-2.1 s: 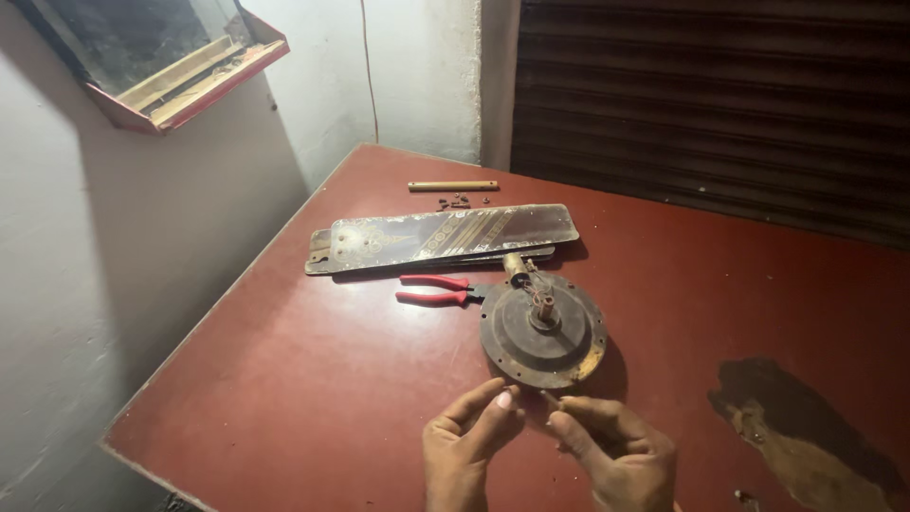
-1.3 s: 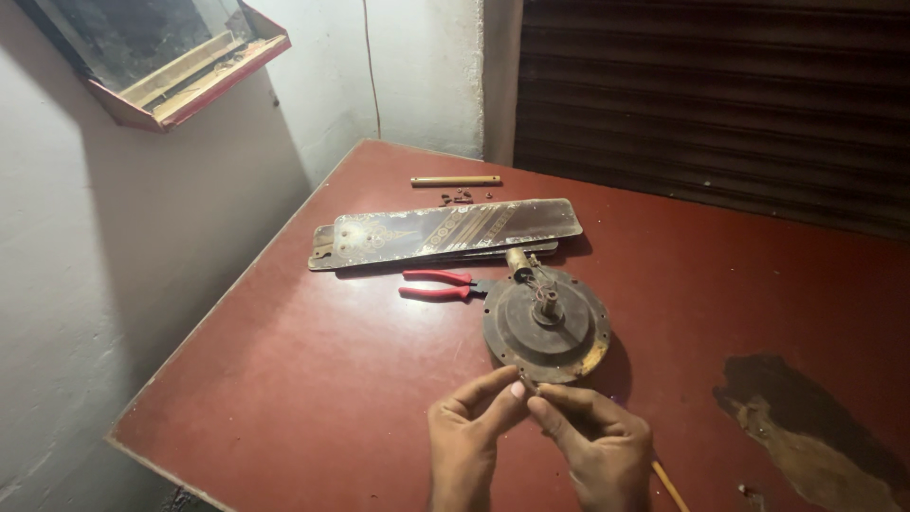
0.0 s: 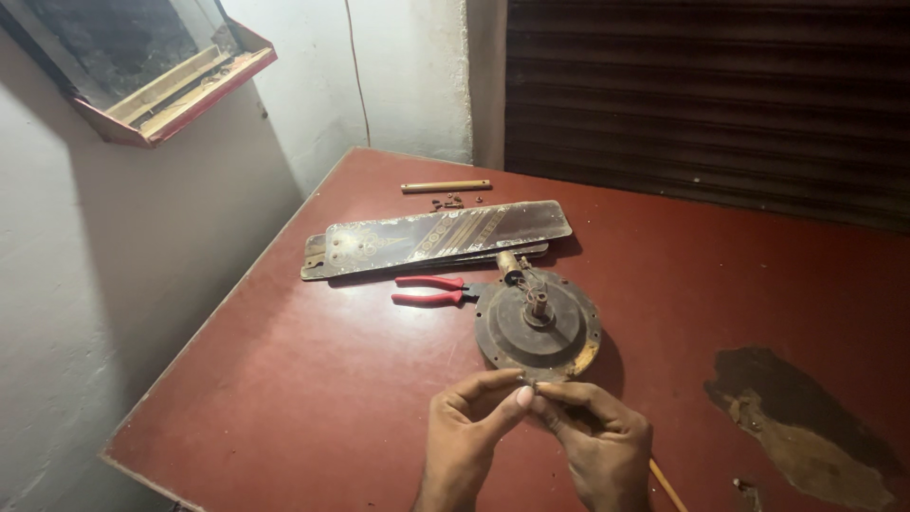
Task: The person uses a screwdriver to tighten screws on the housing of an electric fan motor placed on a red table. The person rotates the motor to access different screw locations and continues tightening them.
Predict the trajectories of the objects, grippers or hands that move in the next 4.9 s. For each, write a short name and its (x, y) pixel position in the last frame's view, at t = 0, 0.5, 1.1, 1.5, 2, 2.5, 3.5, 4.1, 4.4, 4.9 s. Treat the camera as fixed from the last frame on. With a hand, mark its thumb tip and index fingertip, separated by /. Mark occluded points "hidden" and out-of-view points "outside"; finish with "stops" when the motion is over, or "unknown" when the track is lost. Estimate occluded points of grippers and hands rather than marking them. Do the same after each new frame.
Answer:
round grey fan motor: (537, 326) (537, 326) (537, 326) (530, 344) (525, 342) (529, 339) (536, 336) stops
small metal screw: (529, 384) (518, 382) (501, 336) (463, 278) (449, 274) (445, 285) hidden hidden hidden hidden
left hand: (523, 396)/(524, 375) (514, 395)/(527, 392) (482, 370)/(490, 362) (469, 347)/(474, 348) (473, 335)/(485, 333) (478, 334)/(488, 328) stops
right hand: (540, 403)/(540, 387) (535, 406)/(535, 386) (523, 361)/(517, 342) (487, 301)/(484, 287) (476, 297)/(469, 287) (468, 303)/(462, 298) (475, 310)/(475, 307) (483, 308)/(477, 304) (478, 308)/(475, 306) (466, 306)/(476, 299)

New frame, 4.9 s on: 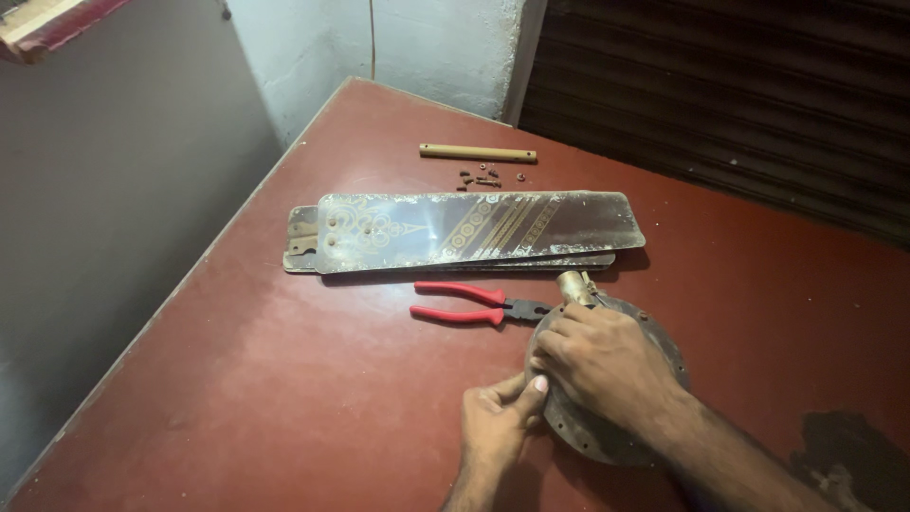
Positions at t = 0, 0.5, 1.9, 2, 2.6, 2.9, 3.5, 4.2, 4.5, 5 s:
round grey fan motor: (607, 381) (605, 381) (610, 378) (613, 380) (611, 377) (615, 386) (633, 453) (688, 490) (696, 496) outside
left hand: (544, 381)/(550, 368) (537, 383)/(541, 370) (535, 382)/(542, 373) (534, 382)/(540, 372) (531, 380)/(536, 373) (530, 387)/(535, 381) (537, 443)/(545, 433) (598, 478)/(605, 469) (603, 485)/(605, 462) outside/(601, 462)
right hand: (539, 358)/(550, 346) (531, 362)/(547, 351) (526, 357)/(543, 353) (524, 358)/(548, 353) (668, 365)/(664, 339) (672, 379)/(661, 351) (688, 442)/(675, 407) (742, 469)/(726, 436) (761, 480)/(739, 446) outside/(775, 504)

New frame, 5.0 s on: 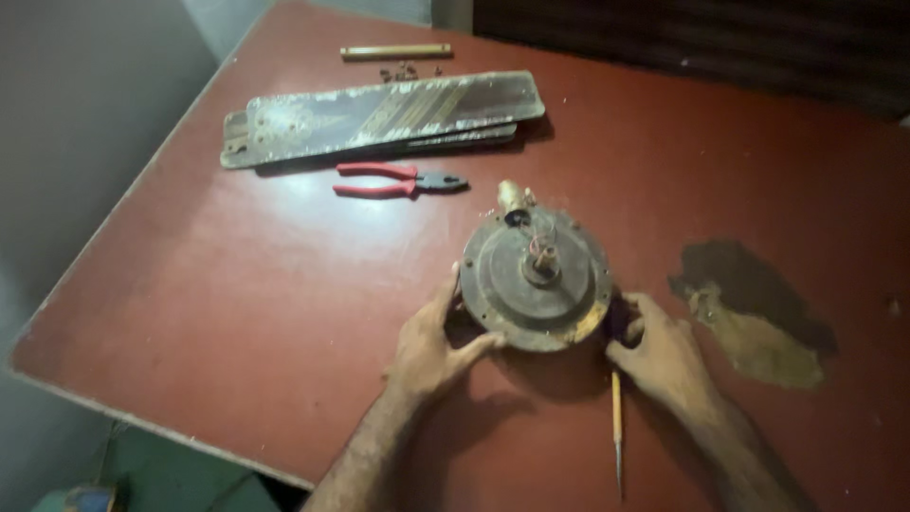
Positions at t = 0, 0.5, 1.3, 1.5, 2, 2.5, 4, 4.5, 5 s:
purple-handled screwdriver: (616, 384) (689, 263) (545, 208) (538, 204) (522, 207) (513, 206) (509, 218) (498, 211) (501, 212)
left hand: (502, 340)/(457, 262) (496, 354)/(437, 260) (501, 354)/(442, 260) (502, 356)/(441, 259) (477, 303)/(451, 265) (471, 290)/(477, 302) stops
right hand: (606, 346)/(622, 300) (704, 209)/(743, 155) (512, 175)/(535, 94) (507, 176)/(526, 92) (507, 145)/(488, 103) (484, 144)/(473, 106) (481, 178)/(473, 132) (467, 156)/(447, 115) (486, 157)/(467, 116)

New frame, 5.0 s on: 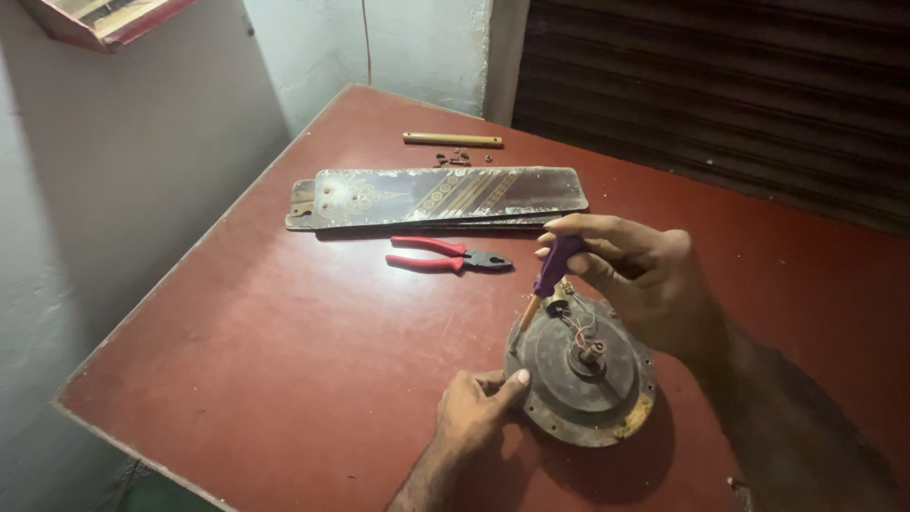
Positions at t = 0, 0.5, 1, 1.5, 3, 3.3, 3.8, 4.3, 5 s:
left hand: (525, 378)/(523, 386) (526, 379)/(524, 386) (524, 379)/(522, 384) (520, 371)/(518, 364) (522, 375)/(518, 373) (524, 371)/(518, 370) (526, 375)/(523, 381) (525, 372)/(524, 369) (524, 374)/(519, 376)
right hand: (571, 263)/(554, 227) (556, 277)/(558, 238) (563, 260)/(539, 236) (564, 271)/(551, 242) (553, 285)/(554, 244) (554, 275)/(546, 244) (559, 279)/(537, 248) (564, 291)/(558, 251) (545, 301)/(531, 262)

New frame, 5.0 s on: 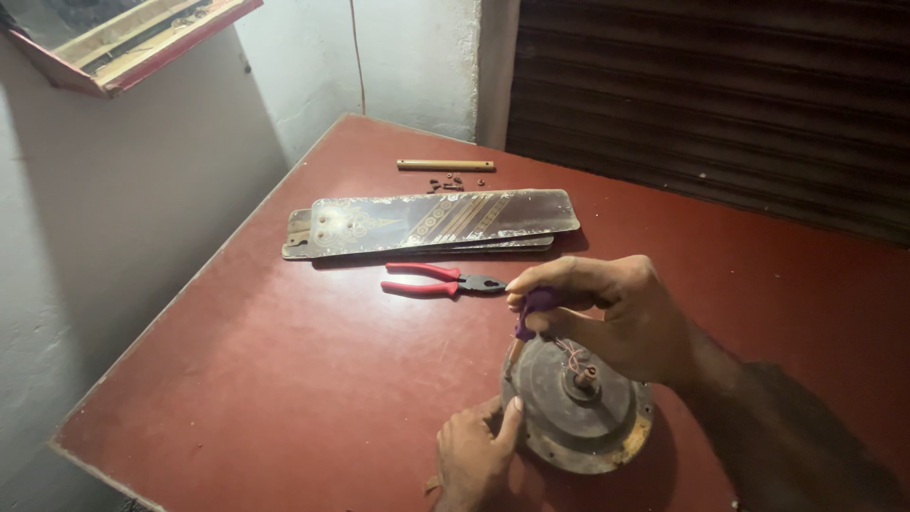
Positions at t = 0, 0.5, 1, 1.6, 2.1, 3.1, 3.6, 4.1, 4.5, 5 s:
purple-handled screwdriver: (525, 331) (537, 320) (531, 312) (527, 300) (537, 310) (518, 298) (517, 301) (530, 307) (538, 310) (549, 314)
left hand: (518, 397)/(515, 400) (519, 401)/(519, 391) (519, 393)/(516, 389) (521, 397)/(516, 380) (523, 403)/(520, 390) (515, 396)/(514, 385) (516, 392)/(515, 379) (524, 397)/(519, 380) (522, 397)/(518, 384) (513, 393)/(513, 375)
right hand: (530, 327)/(515, 288) (543, 301)/(538, 264) (507, 312)/(539, 302) (549, 248)/(584, 293) (558, 250)/(595, 295) (522, 266)/(510, 311) (521, 241)/(566, 273) (539, 245)/(574, 287) (563, 249)/(576, 302) (586, 245)/(590, 304)

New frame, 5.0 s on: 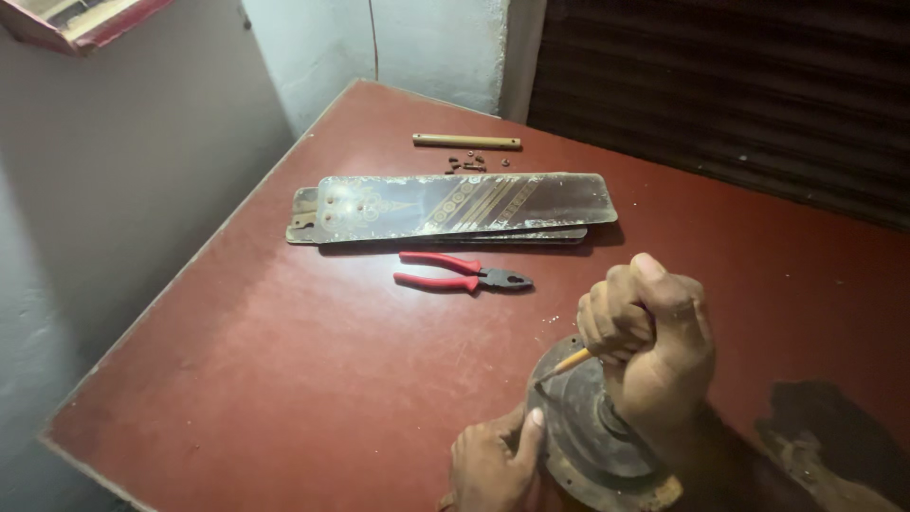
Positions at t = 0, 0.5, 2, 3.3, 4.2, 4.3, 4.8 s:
purple-handled screwdriver: (600, 346) (606, 327) (599, 286) (599, 304) (598, 318) (599, 320) (601, 325)
left hand: (538, 412)/(537, 388) (528, 355)/(530, 354) (586, 381)/(535, 347) (580, 378)/(533, 346) (584, 383)/(541, 360) (587, 383)/(537, 359) (584, 386)/(554, 366)
right hand: (657, 263)/(655, 336) (625, 286)/(646, 348) (647, 193)/(656, 264) (624, 224)/(635, 283) (619, 225)/(625, 286) (621, 228)/(621, 288) (584, 261)/(540, 311)

